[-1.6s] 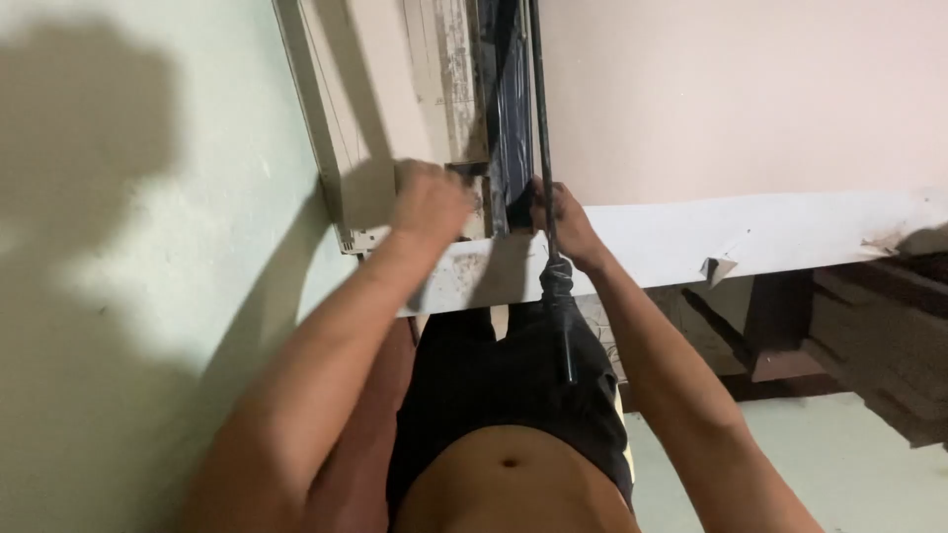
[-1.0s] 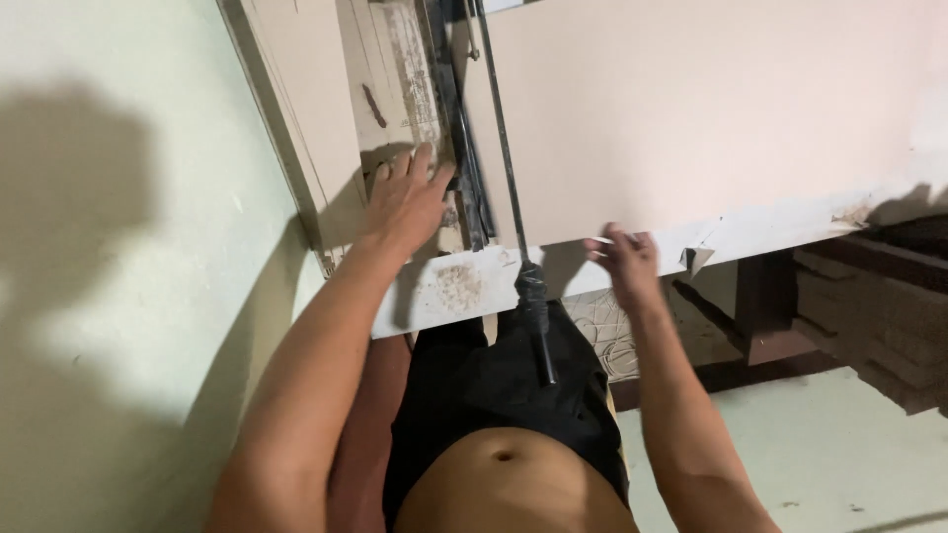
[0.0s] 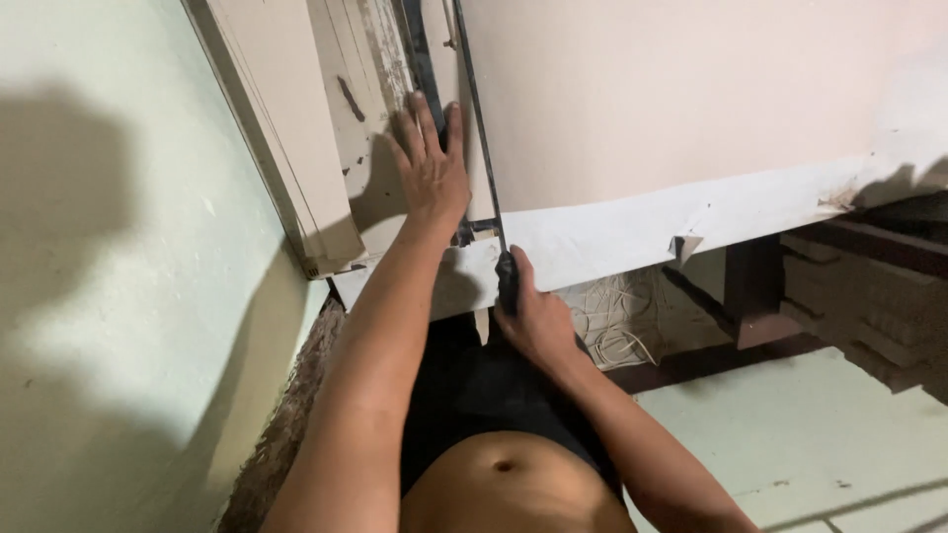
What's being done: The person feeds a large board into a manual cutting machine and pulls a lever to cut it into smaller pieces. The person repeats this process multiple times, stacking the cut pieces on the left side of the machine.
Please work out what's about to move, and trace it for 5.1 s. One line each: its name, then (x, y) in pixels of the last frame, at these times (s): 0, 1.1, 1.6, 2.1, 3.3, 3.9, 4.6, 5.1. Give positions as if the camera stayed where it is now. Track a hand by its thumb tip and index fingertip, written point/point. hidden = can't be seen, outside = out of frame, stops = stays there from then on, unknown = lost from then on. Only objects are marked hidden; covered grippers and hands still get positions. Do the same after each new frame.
black cutter lever with taped handle: (495, 200) (502, 215) (500, 209) (510, 216) (500, 201) (507, 208) stops
large beige board sheet: (674, 89) (654, 107) (656, 100) (656, 100) (656, 100) (656, 100) (656, 100) (774, 88)
narrow beige board strip: hidden hidden hidden hidden hidden (462, 96) (299, 99) (309, 108)
left hand: (435, 178)/(453, 103) (447, 180)/(447, 94) (454, 177)/(446, 96) (470, 214)/(470, 219) (450, 174)/(455, 95) (505, 208)/(513, 193) (369, 240)/(370, 222) (343, 197)/(272, 141)
right hand: (500, 302)/(516, 248) (570, 198)/(562, 222) (502, 285)/(513, 235) (561, 236)/(562, 240) (500, 292)/(520, 245) (530, 314)/(544, 257) (598, 248)/(599, 239) (841, 176)/(873, 170)

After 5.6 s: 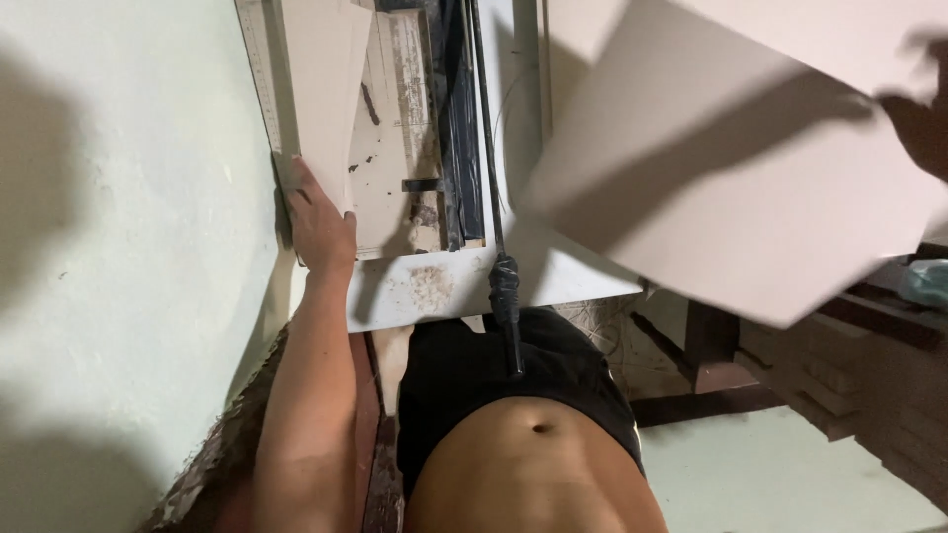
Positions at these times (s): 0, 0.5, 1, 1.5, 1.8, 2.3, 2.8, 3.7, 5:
large beige board sheet: (733, 163) (649, 143) (613, 145) (605, 138) (619, 132) (619, 132) (619, 132) (598, 123) (603, 122)
narrow beige board strip: hidden hidden hidden hidden hidden hidden (354, 106) (321, 120) hidden
left hand: (349, 213)/(290, 162) (383, 227)/(348, 168) (434, 234)/(435, 183) (468, 201)/(459, 113) (450, 193)/(461, 113) (442, 172)/(478, 120) (371, 223)/(371, 226) (466, 190)/(455, 101) (384, 232)/(380, 239)
right hand: (877, 88)/(905, 49) (594, 233)/(583, 245) (564, 237)/(561, 248) (564, 202)/(551, 219) (548, 245)/(552, 218) (476, 308)/(518, 258) (556, 226)/(566, 229) (544, 201)/(531, 213) (515, 155)/(501, 148)

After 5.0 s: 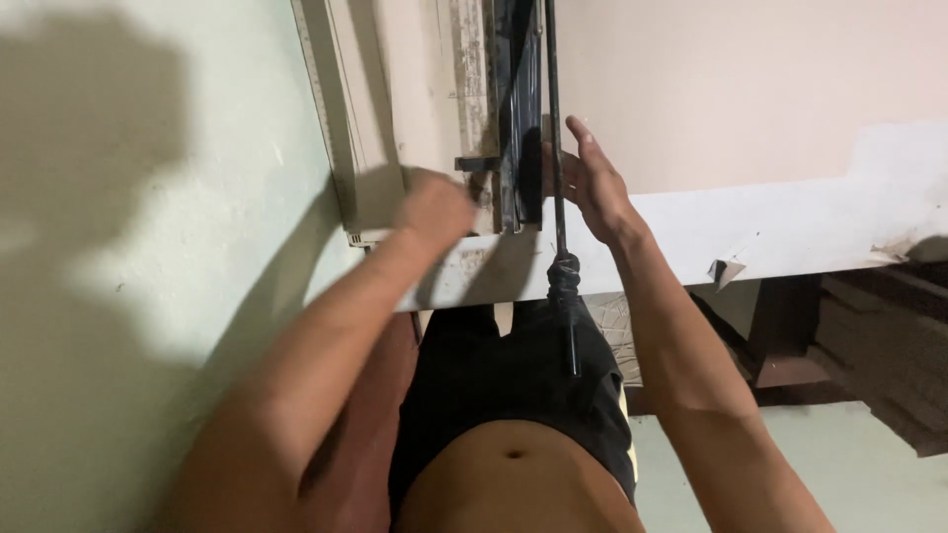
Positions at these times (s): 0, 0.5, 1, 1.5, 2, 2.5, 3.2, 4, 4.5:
large beige board sheet: (704, 92) (702, 101) (677, 113) (693, 99) (693, 99) (670, 106) (687, 94) (687, 94) (682, 100)
narrow beige board strip: (419, 92) (373, 81) hidden hidden hidden hidden hidden hidden hidden
narrow beige board strip: hidden hidden hidden hidden (519, 90) (386, 92) hidden hidden hidden
left hand: (435, 214)/(430, 221) (459, 186)/(467, 165) (518, 173)/(525, 79) (504, 161)/(522, 81) (531, 192)/(523, 202) (493, 172)/(514, 135) (503, 163)/(521, 82) (450, 197)/(457, 199) (393, 44)/(321, 15)
right hand: (589, 132)/(569, 121) (672, 198)/(675, 210) (625, 198)/(608, 215) (534, 260)/(554, 230) (620, 231)/(613, 224) (618, 199)/(614, 206) (537, 270)/(560, 241) (603, 257)/(603, 243) (677, 181)/(674, 202)

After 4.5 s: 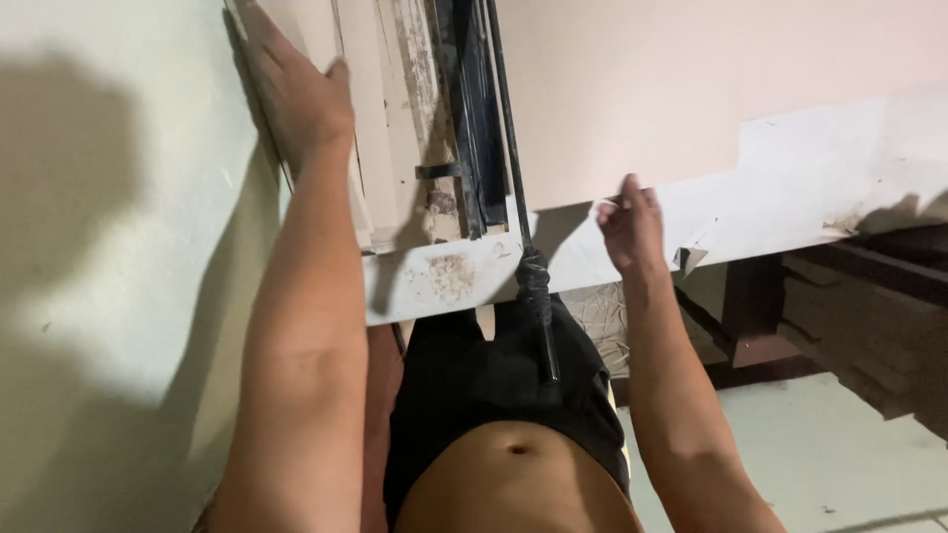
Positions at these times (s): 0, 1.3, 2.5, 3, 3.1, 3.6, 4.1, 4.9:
large beige board sheet: (622, 96) (613, 85) (593, 95) (585, 95) (597, 88) stops
narrow beige board strip: hidden hidden hidden hidden hidden hidden (423, 90) (379, 98)
left hand: (339, 57)/(263, 31) (450, 157)/(493, 70) (340, 192)/(349, 195) (493, 181)/(478, 77) (491, 178)/(477, 77) (471, 168)/(477, 78) (477, 225)/(473, 219) (356, 129)/(291, 76)
right hand: (629, 175)/(628, 195) (506, 296)/(544, 247) (576, 197)/(573, 206) (568, 188)/(557, 211) (569, 197)/(561, 217) (510, 277)/(531, 237) (556, 272)/(560, 238) (699, 159)/(709, 132)

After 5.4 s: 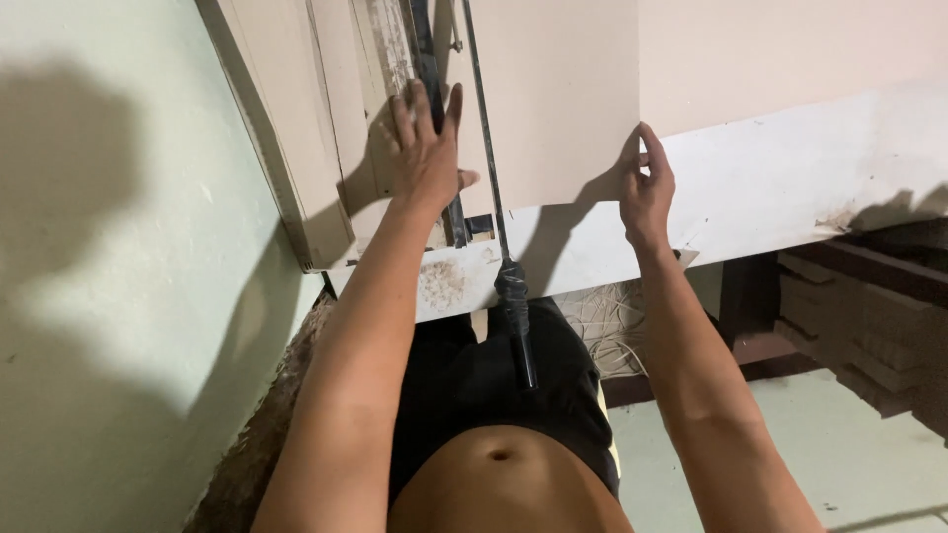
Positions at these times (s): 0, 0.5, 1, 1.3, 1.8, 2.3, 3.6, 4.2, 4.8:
large beige board sheet: (545, 101) (552, 95) (552, 95) (560, 92) (564, 107) (530, 91) (537, 91) (515, 97) (518, 94)
narrow beige board strip: hidden hidden (464, 93) (422, 106) (347, 69) (349, 88) (349, 88) hidden hidden
narrow beige board strip: hidden hidden hidden hidden hidden hidden (466, 98) (370, 93) (370, 93)
left hand: (477, 175)/(450, 83) (454, 179)/(450, 85) (483, 168)/(479, 147) (423, 217)/(426, 228) (403, 180)/(426, 161) (472, 177)/(457, 91) (464, 161)/(476, 151) (454, 180)/(458, 138) (459, 189)/(450, 100)
right hand: (634, 164)/(642, 127) (470, 315)/(521, 241) (513, 297)/(541, 238) (611, 170)/(648, 139) (639, 191)/(654, 161) (591, 168)/(609, 135) (533, 263)/(556, 226) (575, 202)/(586, 163) (489, 324)/(515, 258)

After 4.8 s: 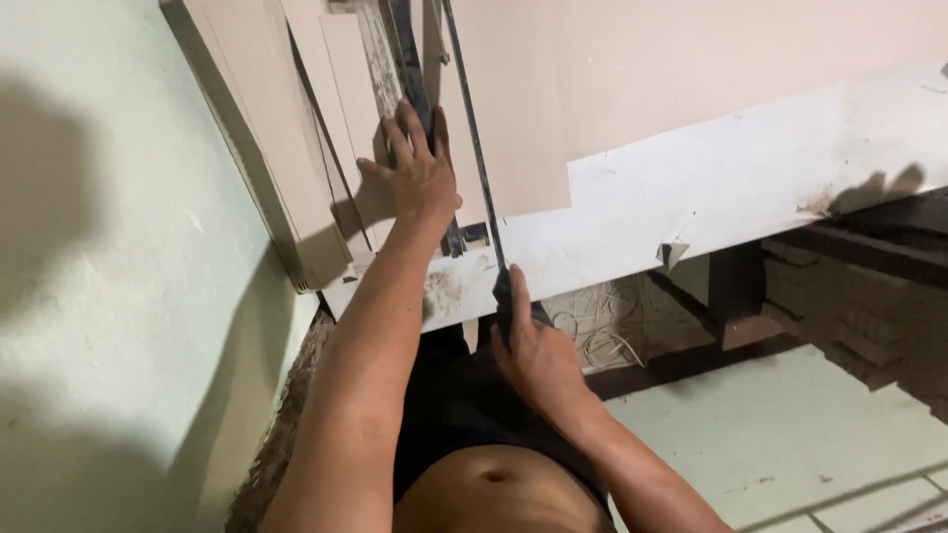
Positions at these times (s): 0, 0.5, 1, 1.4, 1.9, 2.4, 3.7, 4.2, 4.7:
large beige board sheet: (501, 107) (501, 107) (521, 116) (481, 116) (479, 109) (499, 108) (466, 115) (490, 110) (494, 111)
narrow beige board strip: hidden (450, 105) (345, 119) (341, 120) (341, 120) (341, 120) hidden hidden hidden
narrow beige board strip: hidden hidden hidden hidden hidden (447, 134) (372, 122) stops
left hand: (453, 203)/(438, 116) (479, 197)/(469, 169) (416, 223)/(433, 212) (460, 200)/(440, 109) (448, 190)/(438, 109) (471, 238)/(470, 237) (438, 195)/(437, 101) (447, 192)/(443, 103) (459, 253)/(450, 256)
right hand: (493, 338)/(515, 270) (519, 337)/(544, 269) (574, 214)/(584, 177) (540, 203)/(540, 171) (487, 289)/(511, 251) (516, 217)/(544, 206) (535, 215)/(537, 183) (492, 302)/(512, 254) (518, 201)/(533, 194)

